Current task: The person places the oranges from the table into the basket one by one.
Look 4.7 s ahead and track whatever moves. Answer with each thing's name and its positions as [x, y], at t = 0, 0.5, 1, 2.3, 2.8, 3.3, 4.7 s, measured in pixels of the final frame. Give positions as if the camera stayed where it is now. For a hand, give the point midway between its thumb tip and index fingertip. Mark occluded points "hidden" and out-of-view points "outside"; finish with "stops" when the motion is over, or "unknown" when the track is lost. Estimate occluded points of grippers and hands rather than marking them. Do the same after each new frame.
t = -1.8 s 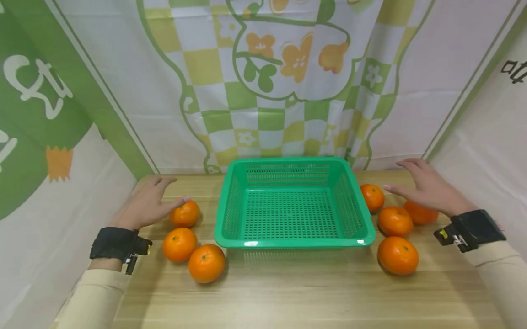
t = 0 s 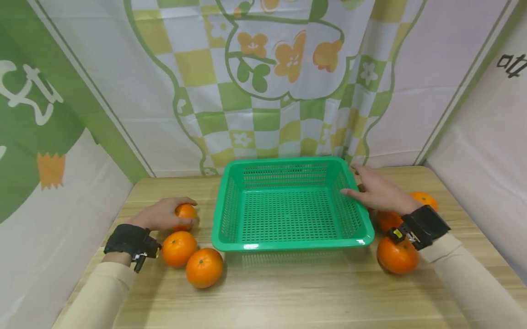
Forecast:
orange: [185, 215] [184, 215] [183, 216] [183, 215] [182, 213] [174, 186] [242, 174]
left hand: [191, 213] [188, 217] [190, 220] [190, 220] [187, 217] [184, 189] [244, 179]

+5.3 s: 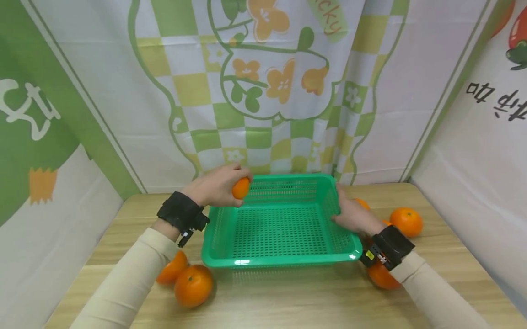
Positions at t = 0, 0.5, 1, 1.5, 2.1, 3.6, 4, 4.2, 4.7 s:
orange: [239, 188] [251, 188] [261, 191] [273, 192] [281, 193] [289, 196] [299, 200] [301, 202] [306, 203]
left hand: [241, 193] [252, 193] [262, 196] [273, 197] [280, 199] [288, 202] [298, 205] [299, 207] [304, 208]

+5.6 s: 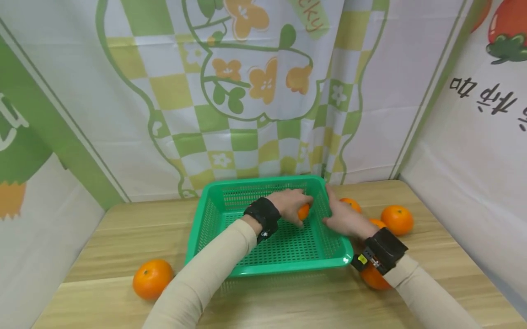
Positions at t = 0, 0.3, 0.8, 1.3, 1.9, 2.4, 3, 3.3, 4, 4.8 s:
left hand: [299, 215] [299, 217] [300, 216] [299, 216] [299, 217] [300, 217] [299, 213] [297, 212] [293, 207] [287, 205]

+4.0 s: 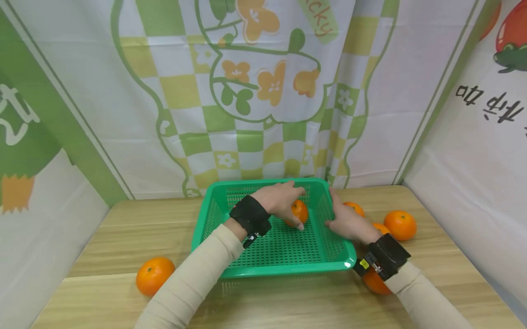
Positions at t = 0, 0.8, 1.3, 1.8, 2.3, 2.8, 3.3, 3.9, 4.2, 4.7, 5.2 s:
orange: [156, 276] [156, 276] [156, 276] [156, 276] [156, 276] [156, 276] [156, 276] [156, 276] [156, 276] [156, 276] [169, 274]
left hand: [297, 209] [292, 207] [278, 208] [263, 218] [249, 218] [223, 213] [193, 219] [166, 244] [158, 255] [163, 263] [167, 271]

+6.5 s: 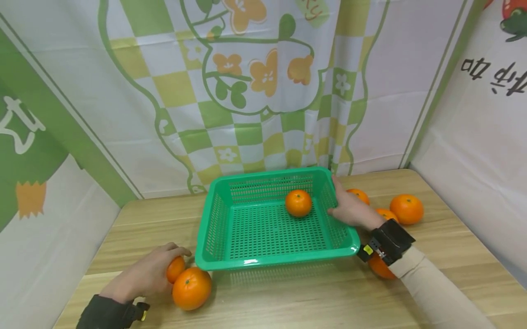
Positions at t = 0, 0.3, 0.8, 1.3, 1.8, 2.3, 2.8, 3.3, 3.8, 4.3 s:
orange: [173, 270] [173, 269] [172, 270] [172, 270] [173, 270] [173, 270] [171, 266] [162, 264] [157, 260] [157, 253]
left hand: [178, 271] [179, 270] [179, 270] [178, 269] [177, 270] [176, 271] [176, 270] [168, 266] [164, 261] [165, 255]

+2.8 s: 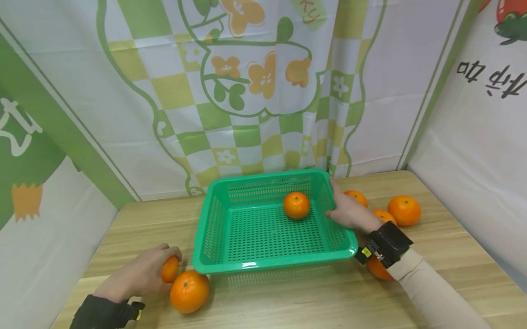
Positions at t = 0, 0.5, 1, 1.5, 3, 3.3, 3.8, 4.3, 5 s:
orange: [168, 269] [160, 266] [154, 262] [154, 255] [186, 230] [191, 230] [199, 225] [206, 224] [223, 218]
left hand: [173, 272] [165, 268] [161, 264] [162, 257] [192, 231] [198, 232] [205, 227] [211, 226] [226, 220]

